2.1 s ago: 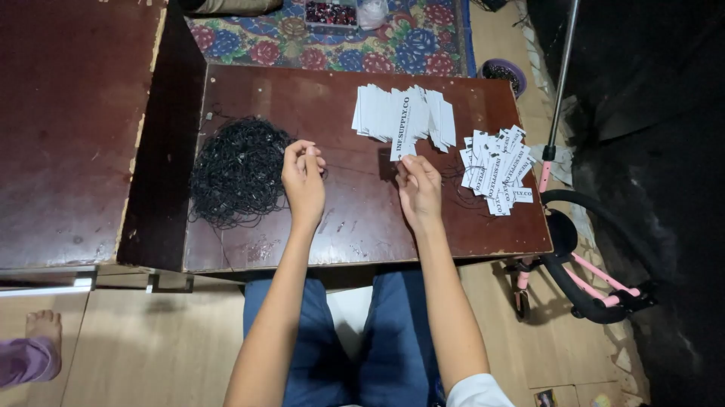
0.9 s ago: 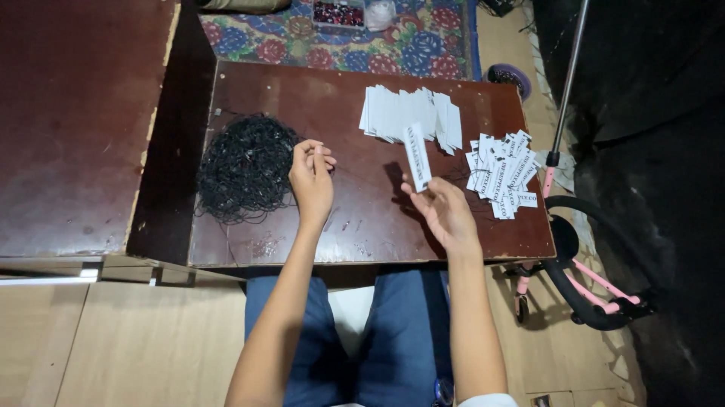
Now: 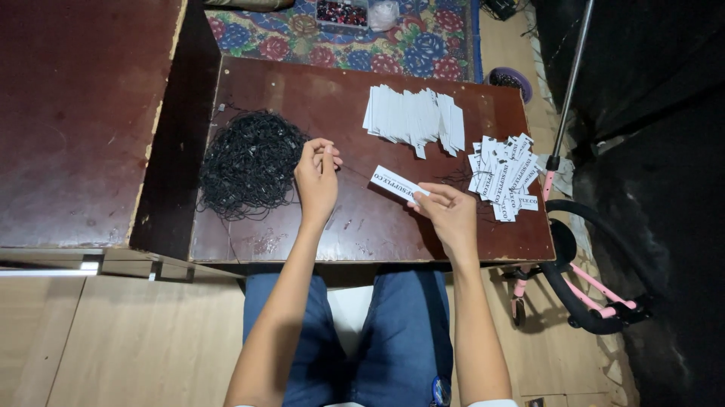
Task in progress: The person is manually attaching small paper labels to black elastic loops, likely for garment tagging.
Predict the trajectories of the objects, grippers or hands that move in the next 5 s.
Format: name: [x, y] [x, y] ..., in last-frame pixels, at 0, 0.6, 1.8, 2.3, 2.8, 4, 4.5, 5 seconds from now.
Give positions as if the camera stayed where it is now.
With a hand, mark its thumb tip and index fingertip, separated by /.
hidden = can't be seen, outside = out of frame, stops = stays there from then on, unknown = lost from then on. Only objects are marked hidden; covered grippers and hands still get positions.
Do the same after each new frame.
white printed paper tag: [399, 187] [463, 183] hidden hidden hidden hidden hidden hidden
white printed paper tag: hidden hidden hidden hidden [434, 147] [388, 183] [389, 180] [374, 176]
black elastic loop: [356, 173] [415, 178] hidden hidden hidden hidden hidden hidden
left hand: [327, 148]/[331, 146] [341, 154]/[343, 154] [413, 157]/[414, 159] [398, 159]/[415, 142] [337, 175]/[334, 157] [353, 163]/[352, 165] [363, 170]/[345, 152] [362, 172]/[342, 163]
right hand: [413, 195]/[420, 182] [480, 187]/[484, 168] [488, 166]/[490, 153] [420, 164]/[419, 159] [441, 154]/[439, 152] [390, 167]/[387, 155] [384, 175]/[382, 155] [376, 173]/[368, 162]

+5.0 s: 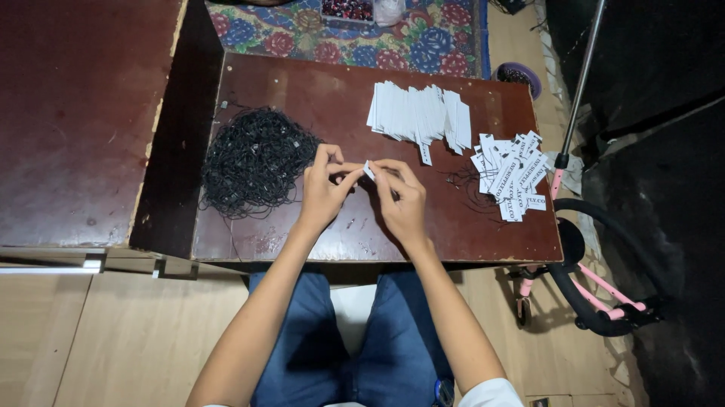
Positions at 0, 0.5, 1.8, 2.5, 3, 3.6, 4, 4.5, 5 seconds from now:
white printed paper tag: [374, 175] [375, 182] [369, 182] [369, 166] [372, 169] [368, 162] [365, 169] [364, 168] [359, 161]
black elastic loop: [358, 170] [366, 173] [393, 158] [399, 150] [374, 161] [360, 159] [358, 165] stops
left hand: [362, 171]/[342, 162] [367, 177]/[359, 152] [354, 165]/[359, 155] [344, 164]/[351, 158] [346, 162]/[353, 156] [349, 165]/[358, 155] [348, 161]/[353, 153] [359, 172]/[363, 166] [339, 154]/[340, 150]
right hand: [377, 172]/[368, 161] [374, 175]/[373, 173] [436, 156]/[436, 161] [457, 146]/[456, 149] [400, 162]/[404, 149] [365, 160]/[363, 156] [370, 173]/[366, 168] [370, 171]/[365, 167] [391, 178]/[383, 167]

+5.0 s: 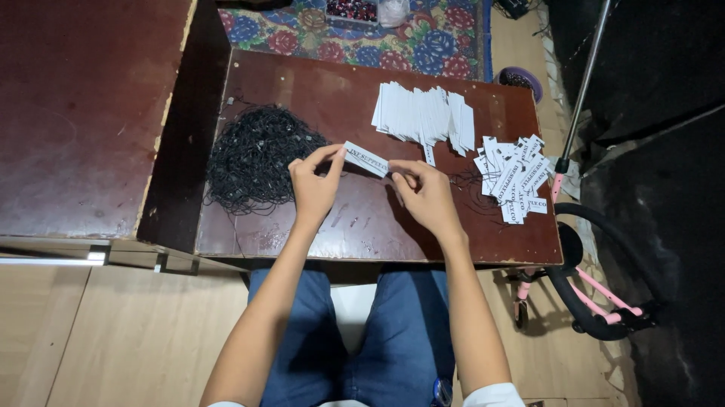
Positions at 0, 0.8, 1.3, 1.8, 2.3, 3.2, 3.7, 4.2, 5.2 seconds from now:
white printed paper tag: [366, 159] [366, 167] [372, 183] [376, 193] [446, 192] [511, 181] stops
black elastic loop: [367, 168] [361, 170] [354, 198] [354, 198] [400, 202] [469, 179] hidden hidden hidden
black elastic loop: hidden hidden hidden hidden hidden [310, 147] [309, 147] [316, 154] [348, 131]
left hand: [345, 152]/[347, 148] [344, 151]/[344, 142] [366, 166]/[368, 158] [356, 160]/[365, 148] [339, 162]/[339, 151] [309, 146]/[309, 138] [309, 150]/[306, 134] [312, 154]/[317, 143] [285, 159]/[295, 136]
right hand: [396, 177]/[389, 166] [410, 174]/[404, 159] [362, 168]/[368, 160] [376, 177]/[381, 166] [450, 180]/[456, 170] [511, 164]/[518, 153] [395, 168]/[390, 163] [319, 160]/[319, 150] [387, 113]/[386, 110]

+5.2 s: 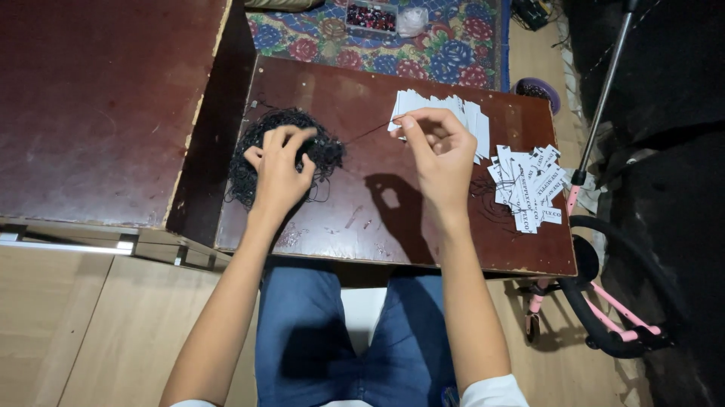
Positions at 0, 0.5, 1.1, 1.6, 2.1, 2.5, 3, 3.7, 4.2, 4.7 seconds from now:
white printed paper tag: [444, 152] [444, 152] [444, 152] [444, 152] [444, 152] [444, 152] [444, 152] [445, 155] [401, 159] [390, 176]
black elastic loop: [367, 133] [370, 141] [398, 145] [377, 178] [372, 199] [400, 187] [411, 212] [420, 199] [410, 205] [402, 172]
left hand: [304, 160]/[315, 138] [344, 161]/[351, 160] [396, 171]/[396, 147] [370, 150]/[365, 137] [346, 137]/[339, 130] [395, 189]/[372, 163] [404, 217]/[405, 211] [441, 165]/[443, 167] [396, 146]/[394, 121] [392, 160]/[405, 161]
right hand: [405, 118]/[405, 115] [411, 114]/[409, 113] [408, 131]/[406, 131] [386, 198]/[388, 192] [393, 235]/[394, 230] [404, 194]/[406, 183] [433, 193]/[431, 187] [439, 192]/[443, 184] [436, 189]/[438, 184] [405, 166]/[408, 161]

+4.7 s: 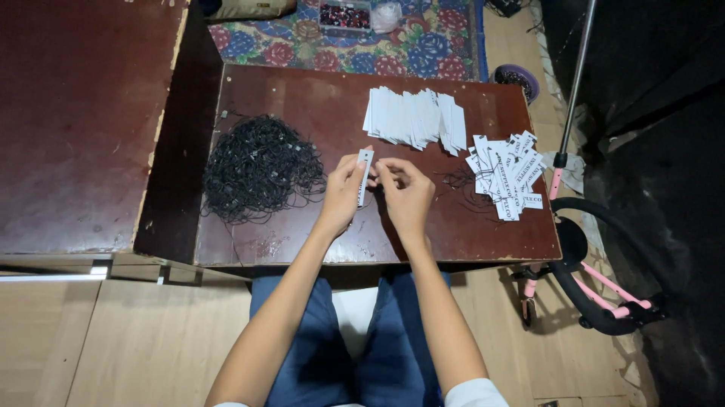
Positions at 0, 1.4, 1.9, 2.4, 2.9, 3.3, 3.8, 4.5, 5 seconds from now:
white printed paper tag: [364, 176] [358, 196] [364, 193] [372, 194] [398, 162] [407, 165] [470, 164] [501, 170] [497, 176]
black elastic loop: [375, 171] [370, 174] [364, 171] [363, 166] [349, 173] [353, 179] [443, 191] [459, 178] hidden
left hand: [364, 160]/[378, 160] [361, 171]/[366, 165] [343, 153]/[347, 150] [315, 148]/[317, 140] [306, 163]/[310, 159] [323, 180]/[327, 176] [313, 173]/[312, 166] [314, 176]/[311, 169] [310, 173]/[311, 154]
right hand: [377, 165]/[379, 159] [380, 185]/[382, 181] [389, 186]/[390, 182] [400, 187]/[400, 186] [422, 164]/[421, 167] [427, 162]/[431, 163] [493, 151]/[498, 148] [511, 154]/[515, 146] [435, 138]/[432, 131]

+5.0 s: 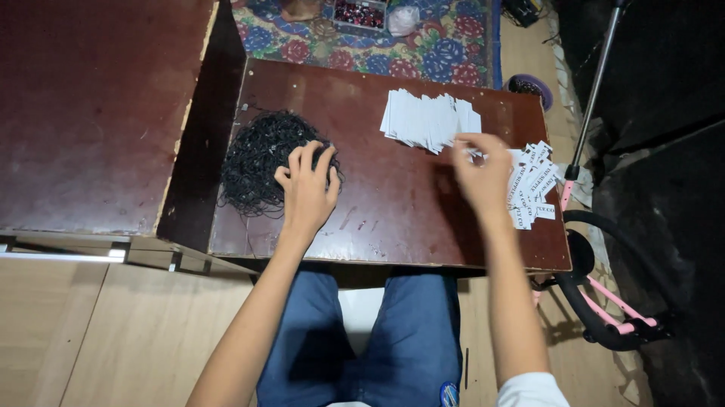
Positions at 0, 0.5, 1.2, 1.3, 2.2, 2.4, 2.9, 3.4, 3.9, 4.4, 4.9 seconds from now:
black elastic loop: hidden [321, 139] [332, 134] [332, 134] [346, 126] [361, 131] [378, 156] [385, 181] [384, 191] [385, 192] [390, 201]
left hand: [330, 171]/[332, 153] [325, 170]/[319, 155] [334, 149]/[327, 124] [332, 145]/[331, 134] [308, 142]/[310, 139] [309, 145]/[314, 141] [362, 171]/[373, 168] [343, 169]/[346, 171] [346, 145]/[356, 151] [390, 183]/[394, 175] [396, 187]/[399, 182]
right hand: [456, 145]/[454, 137] [330, 142]/[325, 136] [336, 135]/[334, 128] [339, 131]/[341, 125] [382, 119]/[391, 120] [391, 117]/[401, 117] [392, 149]/[390, 139] [431, 191]/[429, 183] [415, 205]/[410, 199] [392, 181]/[390, 171] [398, 188]/[398, 182]

